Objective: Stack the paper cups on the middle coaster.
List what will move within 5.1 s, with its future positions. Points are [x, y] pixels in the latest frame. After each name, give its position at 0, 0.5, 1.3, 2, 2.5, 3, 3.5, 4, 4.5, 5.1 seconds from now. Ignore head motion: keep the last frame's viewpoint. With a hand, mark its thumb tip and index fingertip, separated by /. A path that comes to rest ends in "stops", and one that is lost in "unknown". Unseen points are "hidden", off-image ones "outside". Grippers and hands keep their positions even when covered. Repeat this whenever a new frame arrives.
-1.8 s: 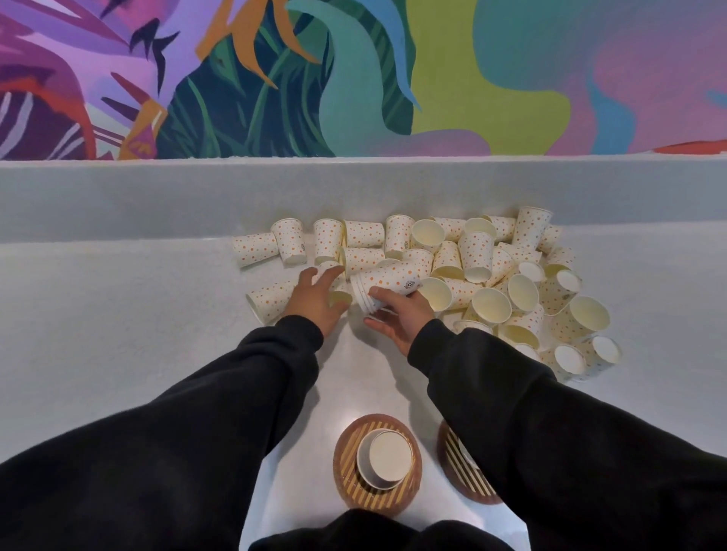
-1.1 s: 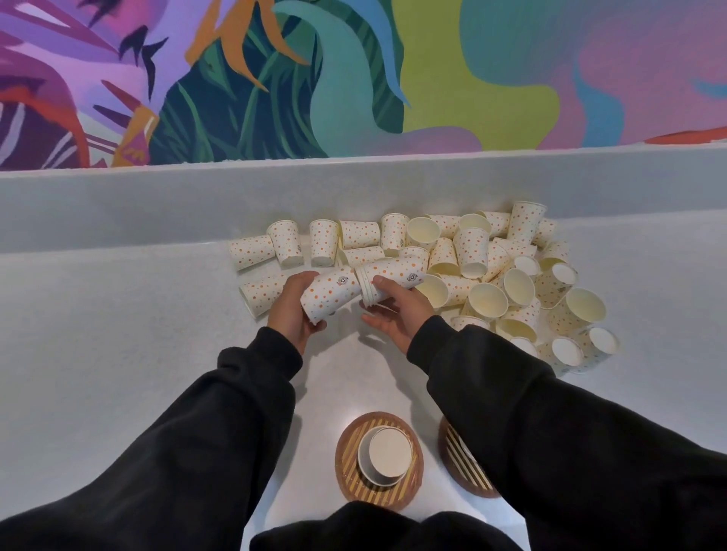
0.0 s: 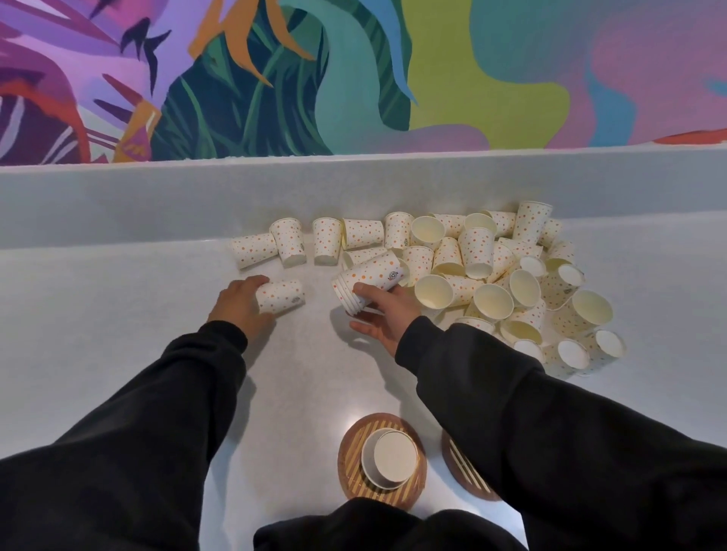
stack of dotted paper cups: [368, 282] [369, 275] [357, 258] [366, 251] [383, 256] [499, 280] [531, 402] [504, 429] [497, 436] [493, 446]
dotted paper cup: [279, 296] [325, 301] hidden hidden hidden hidden hidden hidden hidden hidden
dotted paper cup: [254, 249] [254, 249] [249, 248] [291, 258] hidden hidden hidden hidden hidden hidden
left hand: [270, 319]/[265, 283] [322, 305]/[325, 291] [233, 256]/[221, 237] [268, 262]/[269, 242] [348, 272]/[347, 251] [480, 333]/[465, 283] [544, 453]/[526, 385] [524, 466]/[497, 407] [498, 463]/[487, 413] [502, 394]/[527, 372]
right hand: [353, 290]/[362, 282] [354, 281]/[369, 271] [343, 265]/[361, 254] [352, 255]/[365, 247] [367, 261]/[378, 253] [489, 321]/[500, 286] [547, 449]/[541, 385] [515, 464]/[516, 408] [509, 473]/[511, 418] [568, 357]/[559, 334]

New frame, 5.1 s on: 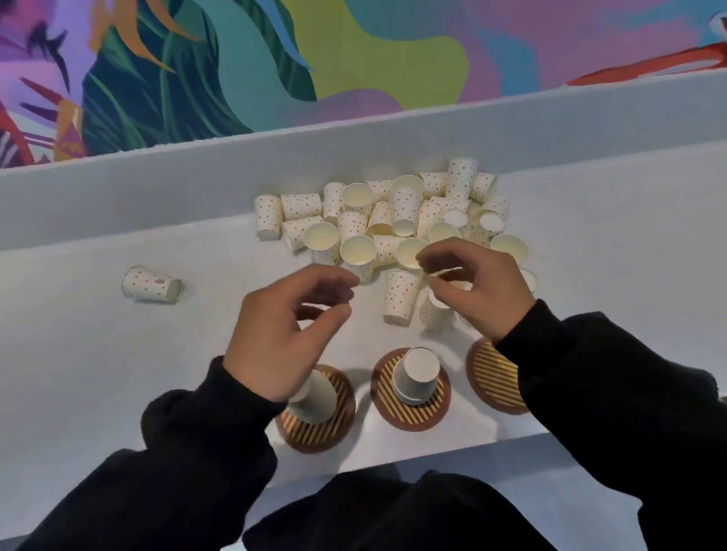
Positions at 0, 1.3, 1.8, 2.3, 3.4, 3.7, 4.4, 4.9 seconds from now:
dotted paper cup: [152, 285] [205, 229] [258, 214] [267, 215] [287, 215] hidden hidden hidden
dotted paper cup: [268, 216] [268, 216] [266, 212] [256, 208] [299, 202] [323, 205] [350, 215] [360, 221]
left hand: [343, 307]/[355, 283] [233, 252]/[231, 229] [267, 218]/[250, 208] [254, 215]/[237, 206] [285, 190]/[278, 173] [308, 202]/[308, 182] [304, 237]/[303, 200] [340, 253]/[323, 234]
right hand: [434, 281]/[422, 261] [236, 248]/[252, 224] [274, 233]/[288, 217] [281, 237]/[300, 218] [299, 225]/[309, 204] [300, 230]/[316, 204] [321, 221]/[345, 210] [334, 225]/[354, 218]

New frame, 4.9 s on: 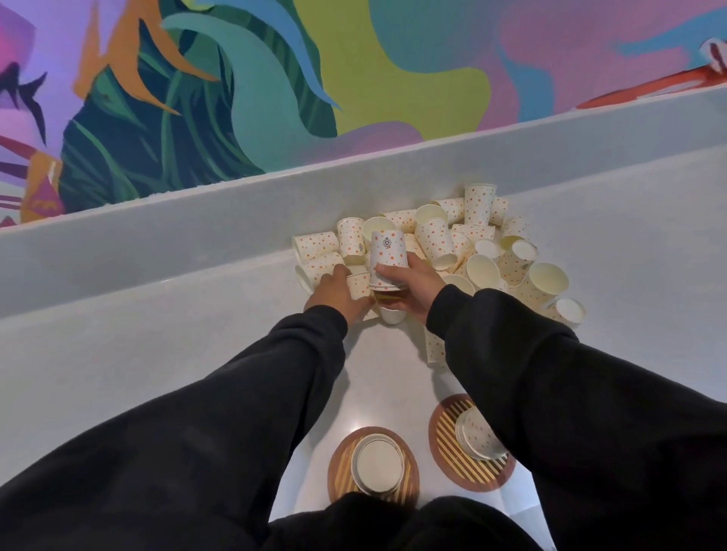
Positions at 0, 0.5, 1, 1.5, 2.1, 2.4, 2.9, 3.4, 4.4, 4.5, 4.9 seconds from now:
dotted paper cup: [389, 260] [385, 249] [427, 275] hidden hidden hidden hidden hidden hidden hidden hidden
dotted paper cup: [359, 289] [331, 233] [405, 249] [573, 341] [579, 429] [553, 429] [497, 430] [483, 433] [498, 436] stops
dotted paper cup: [436, 306] [436, 306] [436, 306] [436, 306] [436, 306] [436, 306] [436, 306] [436, 306] [436, 306] [436, 306] [400, 307]
dotted paper cup: hidden hidden hidden hidden [449, 293] [449, 293] [449, 293] [449, 293] [449, 293] [449, 293] [427, 305]
left hand: [375, 298]/[350, 277] [334, 242]/[326, 214] [400, 269]/[391, 201] [530, 338]/[533, 271] [553, 433]/[555, 369] [544, 441]/[539, 377] [503, 472]/[471, 393] [492, 468]/[465, 416] [426, 307]/[442, 263] [397, 297]/[418, 256] [387, 321]/[417, 296]
right hand: [372, 271]/[385, 259] [372, 270]/[386, 238] [395, 293]/[410, 238] [512, 351]/[491, 305] [521, 442]/[496, 376] [512, 447]/[491, 385] [506, 449]/[484, 408] [495, 450]/[477, 411] [468, 317]/[451, 288] [457, 308]/[438, 273] [442, 329]/[422, 320]

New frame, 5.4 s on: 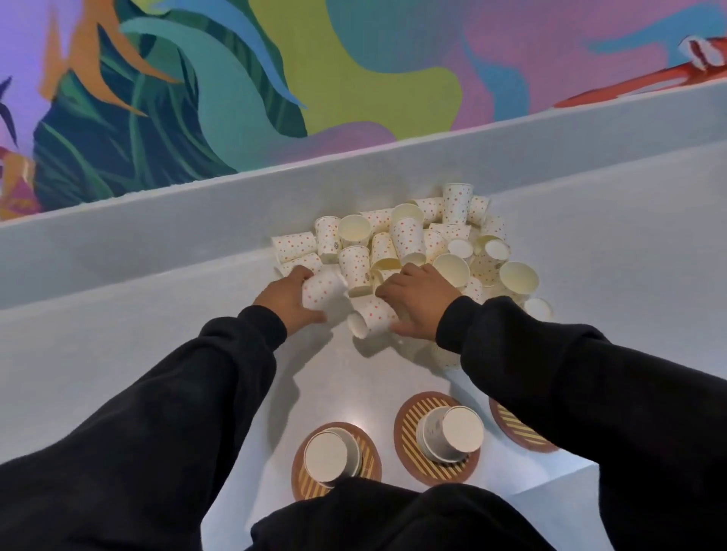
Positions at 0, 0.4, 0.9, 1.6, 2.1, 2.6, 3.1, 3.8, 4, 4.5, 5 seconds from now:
dotted paper cup: [324, 289] [328, 258] [347, 272] [329, 281] [353, 269] [362, 276] [377, 271] [451, 329] [478, 371] [469, 434] [462, 434]
dotted paper cup: [371, 318] [371, 290] [377, 292] hidden hidden hidden hidden hidden hidden hidden hidden
dotted paper cup: hidden hidden hidden [404, 285] [387, 276] hidden hidden hidden hidden hidden hidden
dotted paper cup: [456, 345] [456, 345] [456, 345] [456, 345] [456, 345] [453, 344] [417, 310] [484, 390] hidden hidden hidden
left hand: [328, 316]/[313, 278] [355, 283]/[334, 245] [370, 295]/[357, 276] [350, 288]/[346, 283] [379, 281]/[382, 276] [384, 292]/[383, 284] [399, 297]/[392, 277] [467, 384]/[449, 320] [483, 422]/[469, 350] [476, 471]/[469, 401] [468, 470]/[456, 404]
right hand: [391, 323]/[382, 294] [359, 306]/[367, 281] [364, 307]/[374, 261] [402, 307]/[394, 268] [383, 293]/[395, 249] [457, 352]/[445, 313] [420, 313]/[425, 269] [475, 390]/[482, 303] [483, 426]/[478, 351] [468, 456]/[459, 401] [464, 453]/[458, 404]

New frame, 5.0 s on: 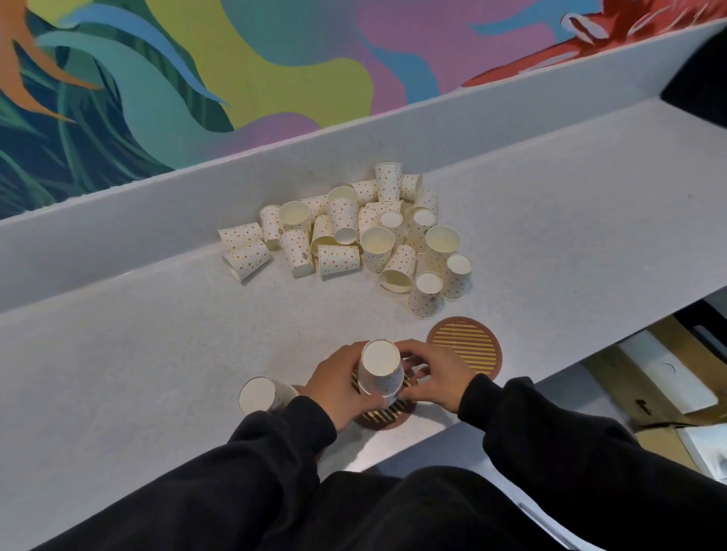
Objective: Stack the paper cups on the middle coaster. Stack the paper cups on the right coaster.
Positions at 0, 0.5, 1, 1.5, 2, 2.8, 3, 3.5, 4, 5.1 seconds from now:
tall stack of paper cups: [266, 398] [266, 398] [266, 398] [266, 398] [266, 398] [269, 407] [275, 416] stops
left hand: [393, 401]/[380, 347] [388, 405]/[376, 364] [357, 368]/[361, 343] [340, 297]/[323, 274] [282, 320]/[260, 312] [262, 395]/[269, 382] [281, 455]/[284, 401] [291, 454]/[271, 407] [292, 450]/[265, 400] [291, 459]/[265, 411]
right hand: [395, 391]/[387, 350] [388, 400]/[384, 355] [404, 380]/[393, 347] [432, 308]/[431, 298] [400, 294]/[393, 288] [276, 441]/[276, 394] [294, 435]/[279, 392] [300, 435]/[289, 399] [302, 434]/[290, 394] [346, 471]/[350, 424]

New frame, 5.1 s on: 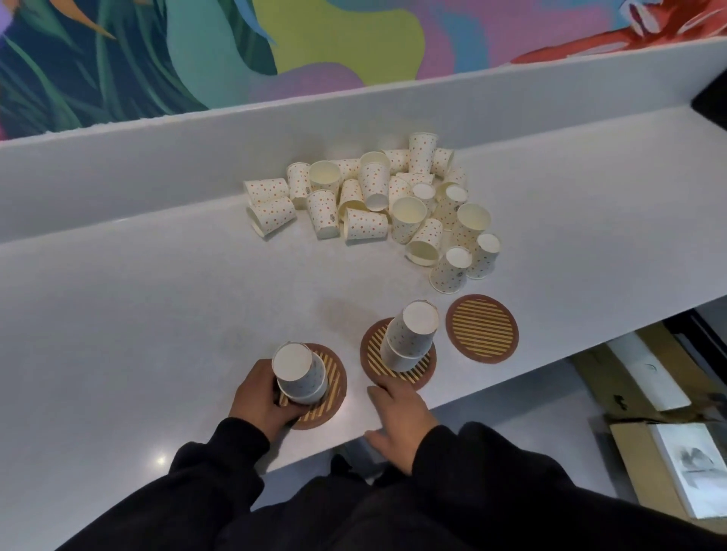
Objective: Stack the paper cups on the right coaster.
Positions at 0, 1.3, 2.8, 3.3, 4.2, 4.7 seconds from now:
dotted paper cup: [483, 253] [483, 252] [468, 239] hidden hidden hidden
dotted paper cup: [469, 224] [469, 224] [487, 224] [494, 244] [446, 273] [464, 270]
dotted paper cup: [425, 242] [425, 242] [425, 242] [425, 242] [429, 237] [460, 230]
left hand: [311, 412]/[287, 365] [498, 266]/[470, 235] [486, 252]/[453, 224] [507, 271]/[468, 229] [466, 273]/[427, 274] [484, 273]/[452, 268]
right hand: [364, 428]/[369, 386] [481, 259]/[487, 240] [487, 243]/[494, 216] [505, 249]/[488, 215] [426, 247]/[436, 240] [470, 228]/[467, 226]

